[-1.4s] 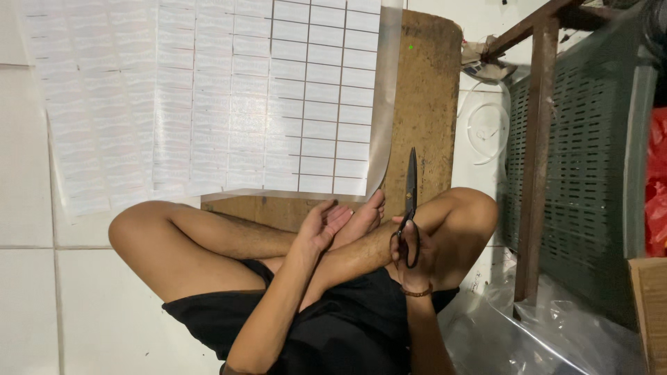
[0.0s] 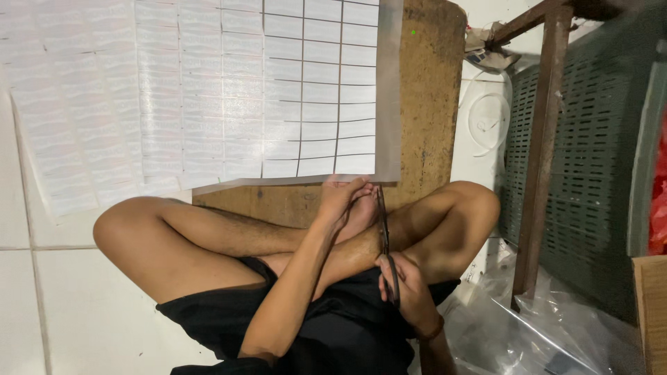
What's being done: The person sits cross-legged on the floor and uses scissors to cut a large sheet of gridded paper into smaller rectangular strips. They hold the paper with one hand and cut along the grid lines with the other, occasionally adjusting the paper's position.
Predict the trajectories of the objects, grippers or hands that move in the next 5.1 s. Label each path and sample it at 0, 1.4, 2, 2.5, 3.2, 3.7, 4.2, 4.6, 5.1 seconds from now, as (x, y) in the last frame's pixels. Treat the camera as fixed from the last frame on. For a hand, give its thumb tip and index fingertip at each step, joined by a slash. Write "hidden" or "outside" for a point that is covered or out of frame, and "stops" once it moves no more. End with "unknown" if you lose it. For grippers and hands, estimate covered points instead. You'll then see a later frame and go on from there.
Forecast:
black metal scissors: (384, 237) (377, 216) (376, 215) (378, 207) (378, 185) (377, 166) (376, 144) (379, 128) (377, 103)
left hand: (368, 183)/(363, 184) (373, 186)/(369, 186) (374, 187)/(368, 187) (374, 188)/(368, 188) (378, 187)/(371, 187) (381, 187)/(375, 190) (374, 186)/(370, 191) (375, 193)/(370, 197) (371, 194)/(367, 201)
right hand: (383, 266)/(374, 274) (374, 240)/(366, 250) (371, 237)/(363, 249) (372, 227)/(366, 241) (371, 203)/(366, 219) (372, 182)/(370, 200) (374, 159)/(372, 182) (377, 142)/(375, 164) (375, 119)/(374, 141)

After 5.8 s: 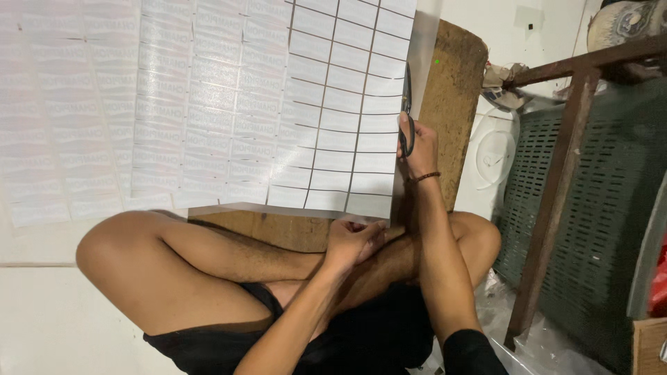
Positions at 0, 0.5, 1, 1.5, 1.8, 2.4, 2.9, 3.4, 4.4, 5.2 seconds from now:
black metal scissors: (406, 104) (413, 79) (419, 53) (421, 26) (425, 14) outside (468, 37) (474, 146) (507, 190) (510, 196)
label sheet with dark grid lines: (278, 85) (278, 82) (280, 71) (280, 68) (281, 67) (277, 63) (281, 65) (285, 75) (286, 83) (293, 79)
translucent paper edge strip: hidden hidden hidden hidden hidden (420, 99) (443, 70) (471, 140) (507, 138) (495, 118)
left hand: (387, 226)/(380, 235) (386, 238)/(383, 242) (386, 235)/(374, 253) (383, 233)/(376, 246) (384, 233)/(372, 248) (371, 236)/(361, 242) (360, 227)/(352, 234) (360, 231)/(352, 236) (361, 230)/(351, 233) (369, 236)/(364, 236)
right hand: (403, 119)/(399, 142) (408, 91)/(403, 115) (414, 66)/(409, 94) (417, 40)/(411, 68) (422, 25)/(416, 55) outside/(423, 9) (426, 69)/(450, 81) (459, 185)/(491, 162) (484, 205)/(491, 213) (498, 192)/(489, 203)

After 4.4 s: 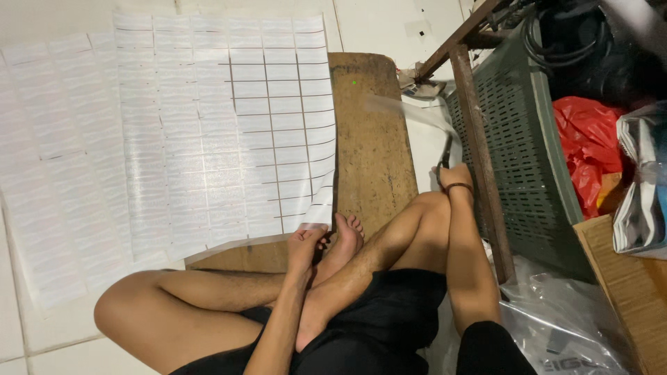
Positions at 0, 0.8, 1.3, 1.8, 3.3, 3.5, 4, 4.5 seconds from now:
black metal scissors: (445, 158) (446, 162) (378, 142) (416, 147) (414, 131) (410, 126) (293, 180) (309, 178)
label sheet with dark grid lines: (229, 131) (233, 127) (233, 126) (236, 124) (266, 117) (250, 116) (225, 90) (240, 99)
pale printed label sheet: (68, 165) (68, 165) (68, 165) (68, 165) (77, 181) (53, 193) outside outside
translucent paper edge strip: (422, 117) (394, 100) stops
left hand: (329, 230)/(323, 236) (337, 232)/(335, 235) (326, 229)/(329, 234) (292, 227)/(296, 233) (114, 272)/(83, 263) (90, 294)/(60, 295) (56, 320)/(46, 333) (183, 181)/(167, 197)
right hand: (431, 177)/(443, 183) (435, 161)/(434, 174) (375, 162)/(381, 168) (406, 151)/(405, 163) (390, 158)/(408, 152) (398, 164)/(411, 154) (316, 199)/(313, 181) (332, 197)/(328, 180)

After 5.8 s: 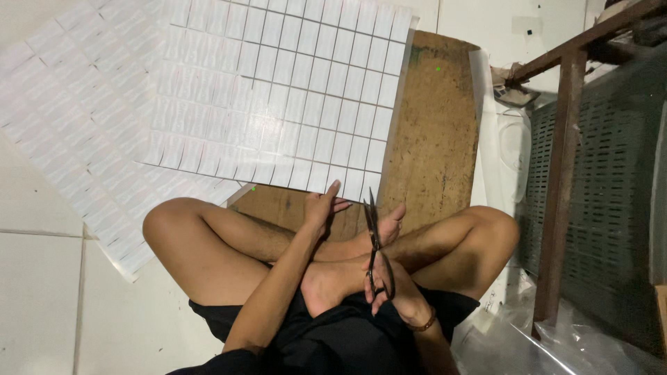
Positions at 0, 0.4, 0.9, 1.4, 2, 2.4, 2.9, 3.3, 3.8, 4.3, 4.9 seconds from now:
black metal scissors: (374, 240) (370, 243) (371, 251) (366, 246) (361, 235) (365, 233) (362, 229) (361, 229) (362, 223) stops
label sheet with dark grid lines: (279, 83) (278, 73) (279, 84) (243, 92) (241, 94) (243, 103) (246, 108) (246, 114) stops
left hand: (337, 185)/(329, 200) (338, 171)/(331, 196) (308, 171)/(302, 190) (244, 172)/(268, 196) (271, 171)/(275, 178) (322, 187)/(318, 191) (347, 190)/(341, 192) (352, 197)/(348, 202) (356, 199)/(351, 201) stops
right hand: (380, 256)/(364, 274) (370, 262)/(355, 275) (370, 268)/(358, 281) (367, 266)/(354, 274) (360, 252)/(353, 269) (361, 248)/(355, 263) (361, 248)/(354, 263) (360, 250)/(352, 263) (362, 244)/(354, 256) stops

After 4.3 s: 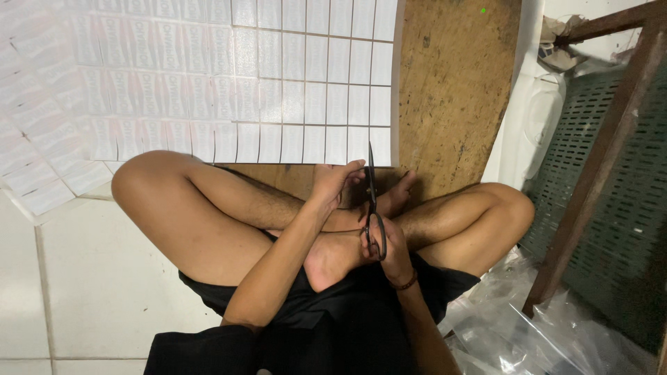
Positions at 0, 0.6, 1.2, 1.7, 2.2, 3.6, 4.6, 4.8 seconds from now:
black metal scissors: (372, 198) (372, 198) (371, 198) (370, 196) (371, 187) (367, 160) (370, 122) (371, 114)
right hand: (373, 222)/(359, 232) (371, 223)/(359, 234) (366, 224)/(358, 236) (366, 218)/(358, 232) (366, 206)/(359, 220) (364, 176)/(359, 194) (366, 142)/(361, 165) (367, 135)/(363, 157)

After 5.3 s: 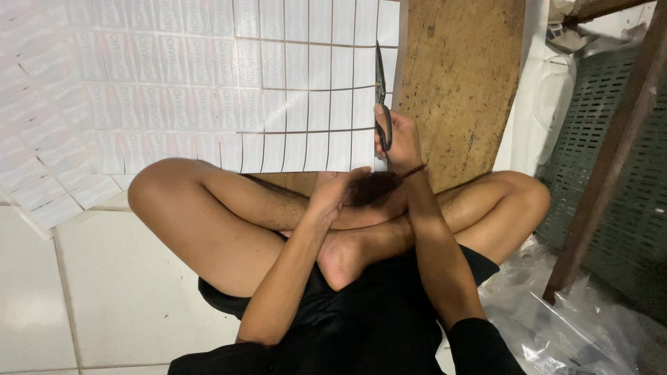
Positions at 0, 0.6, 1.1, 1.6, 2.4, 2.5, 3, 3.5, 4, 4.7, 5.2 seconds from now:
black metal scissors: (381, 91) (382, 65) (385, 39) (385, 16) outside outside outside outside outside outside outside
left hand: (377, 164)/(367, 161) (378, 166)/(368, 175) (373, 178)/(359, 178) (371, 182)/(341, 193) (372, 184)/(345, 200) (373, 184)/(351, 198) (373, 183)/(358, 198) (367, 185)/(362, 186) (371, 188)/(357, 195) (374, 184)/(366, 185) (376, 182)/(362, 190)
right hand: (378, 112)/(376, 138) (380, 87)/(377, 112) (380, 60)/(383, 87) (380, 34)/(384, 62) outside/(387, 25) outside/(387, 22) outside/(387, 4) outside outside outside/(388, 1) outside/(387, 5)

